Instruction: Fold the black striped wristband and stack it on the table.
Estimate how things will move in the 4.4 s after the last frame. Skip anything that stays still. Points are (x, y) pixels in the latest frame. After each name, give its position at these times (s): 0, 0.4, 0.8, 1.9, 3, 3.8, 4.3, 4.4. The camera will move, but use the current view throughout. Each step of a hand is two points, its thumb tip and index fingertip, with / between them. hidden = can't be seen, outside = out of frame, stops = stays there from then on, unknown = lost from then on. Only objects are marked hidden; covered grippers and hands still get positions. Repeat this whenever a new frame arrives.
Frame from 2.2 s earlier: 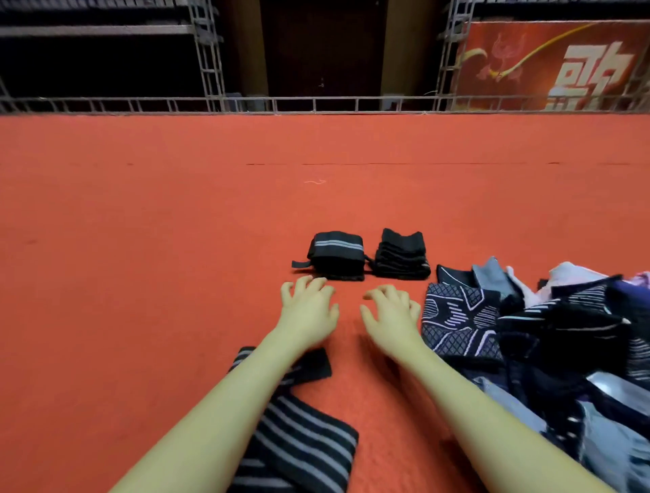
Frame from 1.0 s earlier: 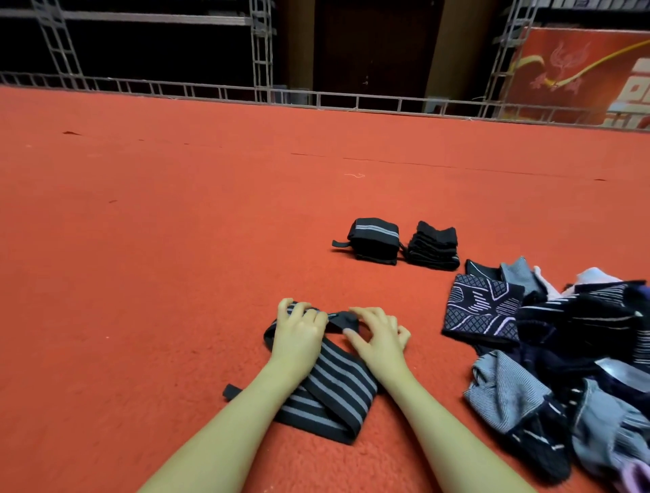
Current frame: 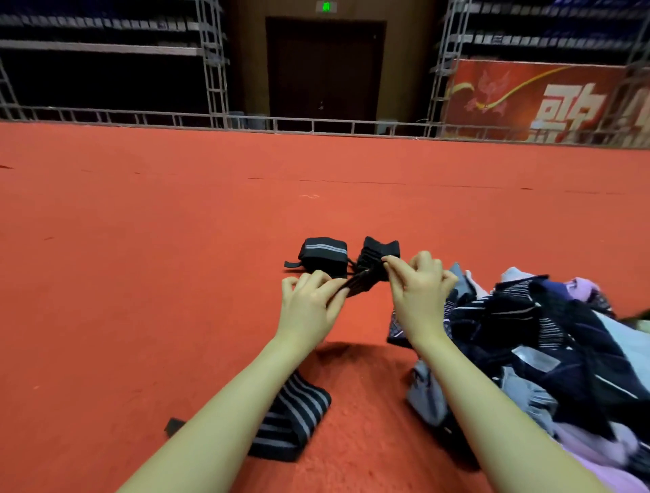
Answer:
black wristband with gray stripes: (295, 401) (328, 350) (387, 348) (352, 364) (345, 360) (334, 350) (342, 346) (342, 347)
left hand: (344, 287)/(344, 283) (421, 303)/(421, 293) (405, 343)/(390, 340) (407, 344)/(403, 322) (245, 369)/(258, 364) (292, 382)/(295, 359) (329, 359)/(325, 337) (330, 361)/(324, 337)
right hand: (388, 265)/(385, 263) (461, 276)/(458, 264) (500, 301)/(499, 284) (465, 266)/(462, 262) (267, 372)/(266, 371) (365, 349)/(379, 326) (371, 338)/(380, 340) (378, 338)/(391, 338)

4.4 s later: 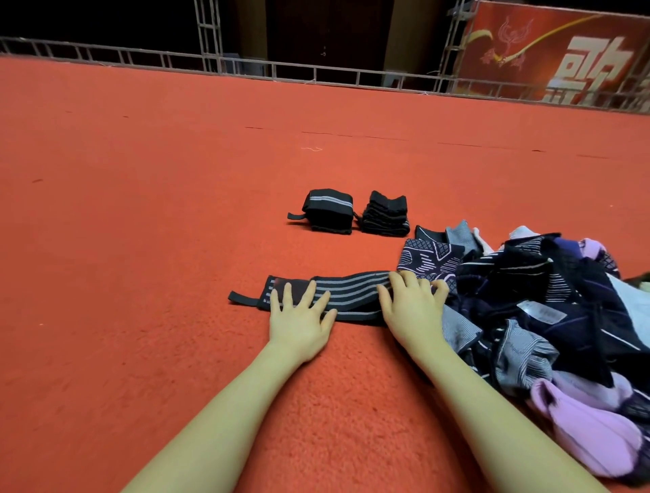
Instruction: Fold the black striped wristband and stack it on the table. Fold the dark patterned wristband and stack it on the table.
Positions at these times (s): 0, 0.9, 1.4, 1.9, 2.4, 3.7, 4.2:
black wristband with gray stripes: (343, 298) (337, 293) (316, 298) (326, 296) (332, 264) (333, 206) (336, 192)
left hand: (334, 308)/(327, 287) (317, 293)/(315, 283) (300, 290)/(299, 276) (308, 321)/(300, 295) (305, 275)/(308, 252) (327, 204)/(327, 193) (330, 214)/(326, 210)
right hand: (382, 288)/(395, 289) (356, 275)/(357, 263) (329, 290)/(328, 287) (343, 298)/(362, 290) (346, 274)/(363, 271) (338, 212)/(341, 199) (355, 220)/(351, 209)

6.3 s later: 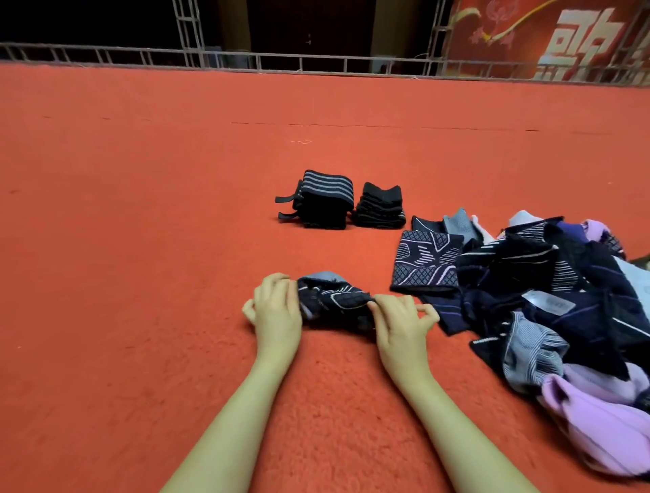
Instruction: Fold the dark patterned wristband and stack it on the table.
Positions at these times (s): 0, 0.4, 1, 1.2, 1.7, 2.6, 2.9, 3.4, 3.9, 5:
black wristband with white pattern: (335, 302) (344, 301) (358, 301) (353, 292) (353, 297) (362, 294) (355, 302) (352, 296) (346, 306) (346, 342)

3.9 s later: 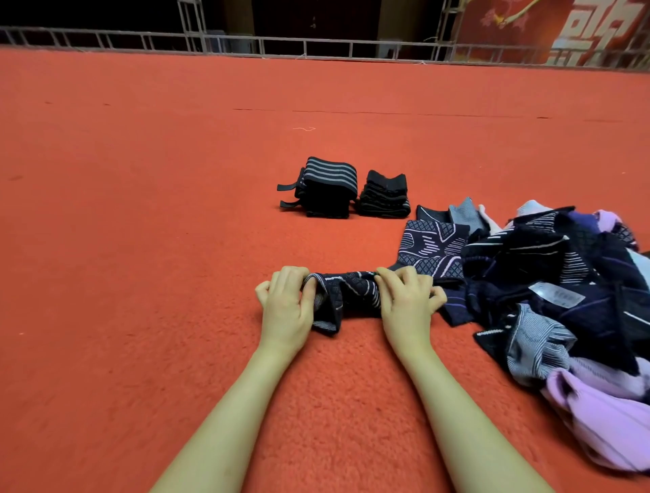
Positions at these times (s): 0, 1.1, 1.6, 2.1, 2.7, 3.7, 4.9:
black wristband with white pattern: (347, 297) (348, 332) (355, 331) (355, 291) (348, 294) (333, 328) (343, 319)
left hand: (309, 278)/(312, 278) (316, 309)/(304, 318) (309, 306)/(301, 304) (318, 273)/(312, 256) (302, 295)/(298, 296) (299, 324)/(289, 325) (352, 333)/(350, 300)
right hand: (380, 278)/(376, 270) (387, 291)/(387, 279) (403, 286)/(401, 286) (398, 275)/(403, 257) (394, 298)/(394, 299) (360, 313)/(358, 304) (395, 311)/(405, 309)

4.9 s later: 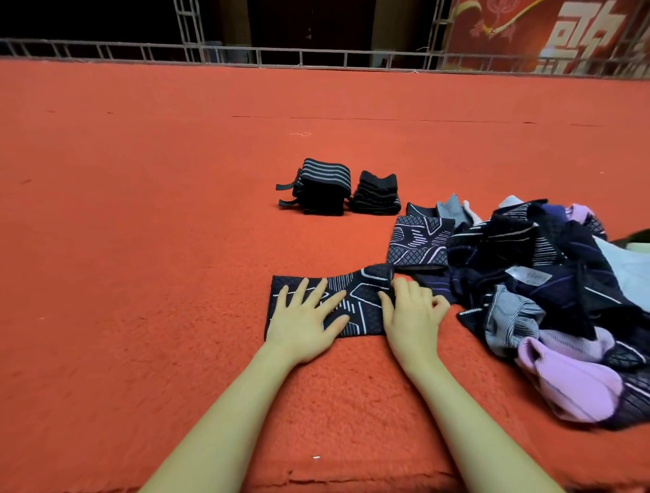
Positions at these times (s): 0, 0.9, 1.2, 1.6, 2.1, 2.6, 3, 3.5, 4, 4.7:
black wristband with white pattern: (337, 302) (306, 303) (309, 307) (311, 307) (352, 302) (343, 304) (331, 269) (309, 211) (307, 227) (307, 229)
left hand: (346, 314)/(344, 286) (290, 324)/(262, 310) (281, 320)/(265, 315) (282, 317)/(268, 310) (341, 287)/(344, 269) (338, 303)/(350, 278) (317, 253)/(323, 234) (297, 209)/(297, 209) (303, 234)/(300, 217) (392, 276)/(394, 256)
right hand: (385, 293)/(394, 292) (304, 295)/(324, 306) (327, 305)/(329, 277) (326, 311)/(327, 284) (374, 285)/(373, 267) (354, 303)/(368, 300) (339, 267)/(344, 262) (316, 212)/(317, 209) (315, 238)/(310, 222) (412, 287)/(416, 269)

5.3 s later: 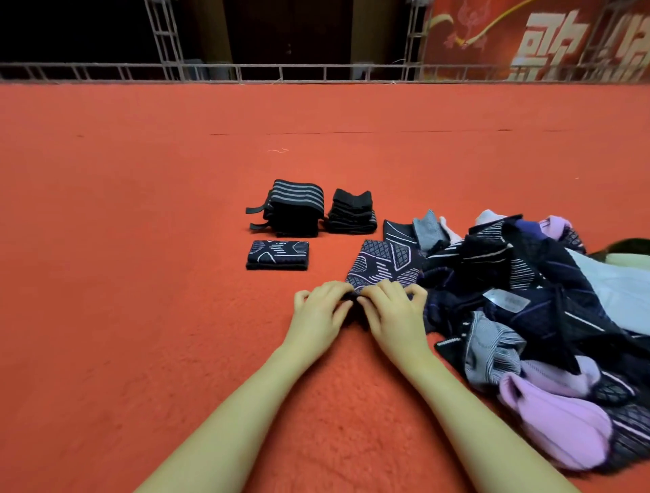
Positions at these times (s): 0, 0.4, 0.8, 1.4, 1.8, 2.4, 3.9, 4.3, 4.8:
dark wristband with pink pattern: (383, 272) (337, 299) (310, 316) (303, 323) (308, 321) (312, 321) (290, 325) stops
left hand: (350, 299)/(356, 287) (277, 315)/(282, 313) (238, 329)/(258, 327) (327, 350)/(306, 314) (325, 343)/(334, 320) (343, 332)/(341, 302) (257, 332)/(257, 304) (254, 326)/(251, 294) (260, 322)/(259, 287)
right hand: (363, 293)/(363, 294) (305, 341)/(308, 315) (247, 348)/(257, 349) (364, 320)/(380, 311) (368, 320)/(381, 317) (371, 342)/(380, 314) (291, 355)/(287, 314) (287, 349)/(287, 337) (294, 341)/(297, 302)

